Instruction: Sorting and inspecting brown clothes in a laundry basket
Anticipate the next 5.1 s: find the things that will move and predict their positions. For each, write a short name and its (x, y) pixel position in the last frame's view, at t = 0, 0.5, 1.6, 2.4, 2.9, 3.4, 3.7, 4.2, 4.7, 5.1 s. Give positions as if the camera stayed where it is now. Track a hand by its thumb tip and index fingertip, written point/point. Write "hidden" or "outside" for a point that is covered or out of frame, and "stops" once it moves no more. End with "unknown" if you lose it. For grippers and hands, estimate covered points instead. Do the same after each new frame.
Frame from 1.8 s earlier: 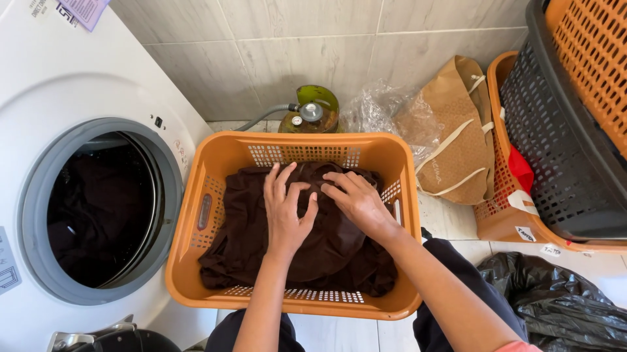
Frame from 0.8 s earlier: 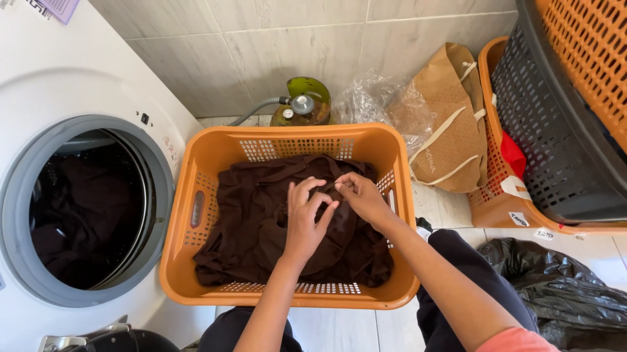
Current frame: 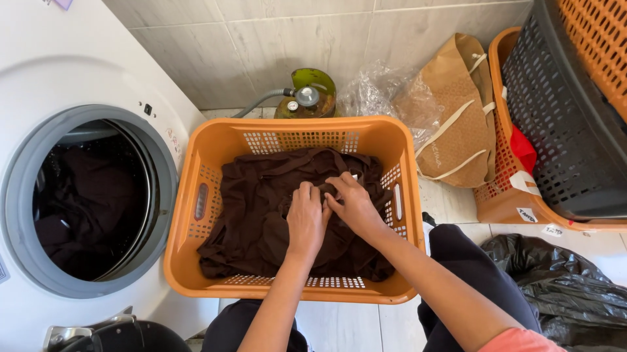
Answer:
left hand: (326, 203)/(318, 198) (326, 194)/(322, 197) (328, 194)/(309, 190) (305, 190)/(309, 190) (317, 191)/(320, 185) (318, 191)/(322, 186) (319, 186)/(329, 188) (326, 189)/(332, 186) (317, 186)/(325, 180) (305, 181)/(310, 178)
right hand: (329, 195)/(327, 182) (339, 186)/(338, 183) (337, 191)/(332, 181) (332, 197)/(327, 182) (325, 187)/(321, 178) (329, 183)/(321, 169) (334, 181)/(323, 177) (344, 179)/(332, 178) (336, 180)/(330, 173) (317, 189)/(315, 172)

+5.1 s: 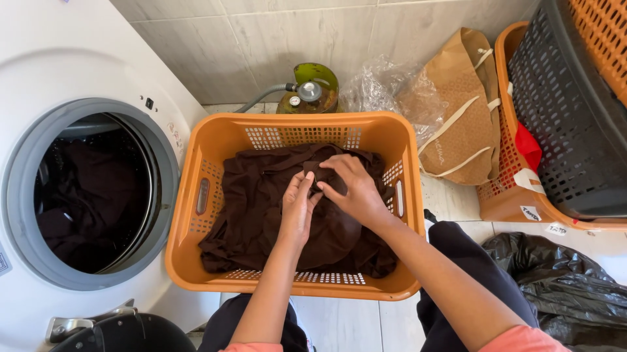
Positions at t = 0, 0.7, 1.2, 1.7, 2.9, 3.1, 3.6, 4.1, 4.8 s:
brown apron with straps: (325, 223) (321, 224) (322, 222) (324, 212) (307, 196) (300, 195) (320, 189) (329, 179) (290, 170)
left hand: (309, 175)/(314, 173) (299, 175)/(303, 184) (308, 174)/(308, 180) (293, 170)/(301, 168) (288, 173)/(285, 151) (284, 171)/(274, 142) (287, 182)/(283, 177) (315, 185)/(314, 168) (226, 103)/(243, 102)
right hand: (321, 184)/(319, 166) (316, 185)/(316, 188) (318, 193)/(321, 181) (339, 165)/(341, 161) (324, 204)/(313, 181) (326, 182)/(309, 176) (342, 147)/(333, 143) (363, 128)/(335, 129) (342, 191)/(331, 172)

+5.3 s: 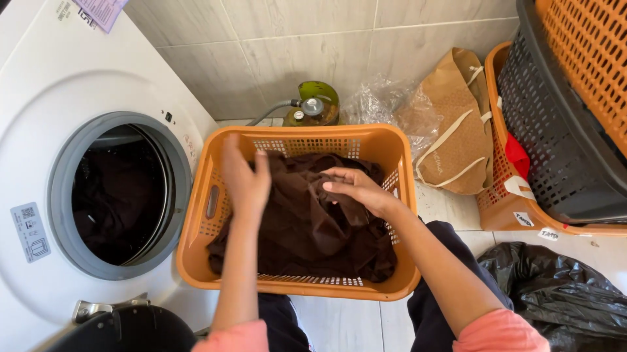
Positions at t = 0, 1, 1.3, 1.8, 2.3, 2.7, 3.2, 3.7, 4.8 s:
left hand: (261, 153)/(236, 137) (318, 216)/(315, 221) (329, 232)/(325, 215) (315, 195)/(318, 213) (313, 199)/(304, 187) (315, 193)/(317, 196) (297, 190)/(308, 186) (316, 190)/(309, 172) (327, 202)/(317, 186)
right hand: (326, 186)/(317, 180) (338, 192)/(328, 188) (334, 180)/(334, 187) (337, 173)/(324, 171) (338, 178)/(334, 177) (343, 159)/(327, 173) (317, 199)/(311, 171) (323, 179)/(321, 166) (331, 182)/(338, 181)

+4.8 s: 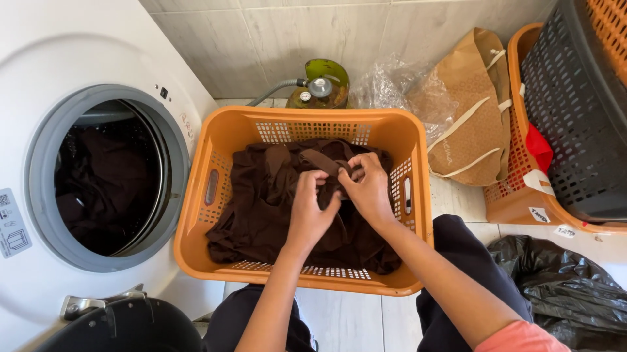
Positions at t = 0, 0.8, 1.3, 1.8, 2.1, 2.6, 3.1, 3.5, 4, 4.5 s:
brown apron with straps: (319, 194) (318, 193) (317, 196) (310, 200) (311, 200) (314, 202) (319, 202) (325, 193) (332, 218) (350, 221)
left hand: (338, 194)/(328, 177) (308, 178)/(305, 176) (321, 181)/(308, 177) (299, 171)/(295, 181) (299, 169)/(294, 180) (303, 171)/(296, 180) (303, 172)/(302, 176) (319, 211)/(316, 193) (327, 179)/(309, 153) (337, 183)/(348, 125)
right hand: (342, 173)/(349, 171) (322, 189)/(323, 179) (322, 191)/(323, 187) (313, 201)/(316, 193) (317, 193)/(320, 190) (326, 197)/(324, 192) (373, 147)/(358, 150) (461, 105)/(447, 102) (335, 215)/(335, 197) (353, 188)/(353, 183)

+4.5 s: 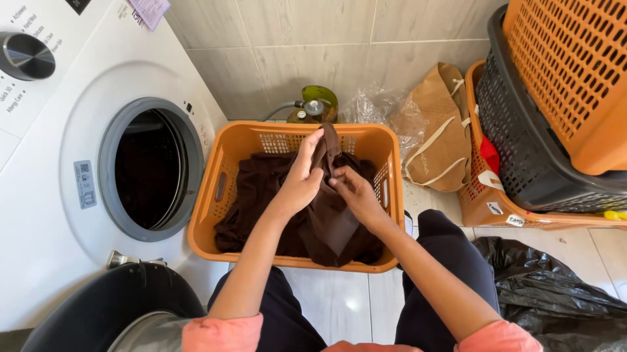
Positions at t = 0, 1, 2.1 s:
brown apron with straps: (327, 205) (314, 171) (308, 150)
left hand: (316, 171)/(323, 127) (154, 141)/(160, 149) (152, 137)/(158, 137)
right hand: (331, 182)/(331, 179) (477, 114)/(471, 117) (500, 116)/(484, 116)

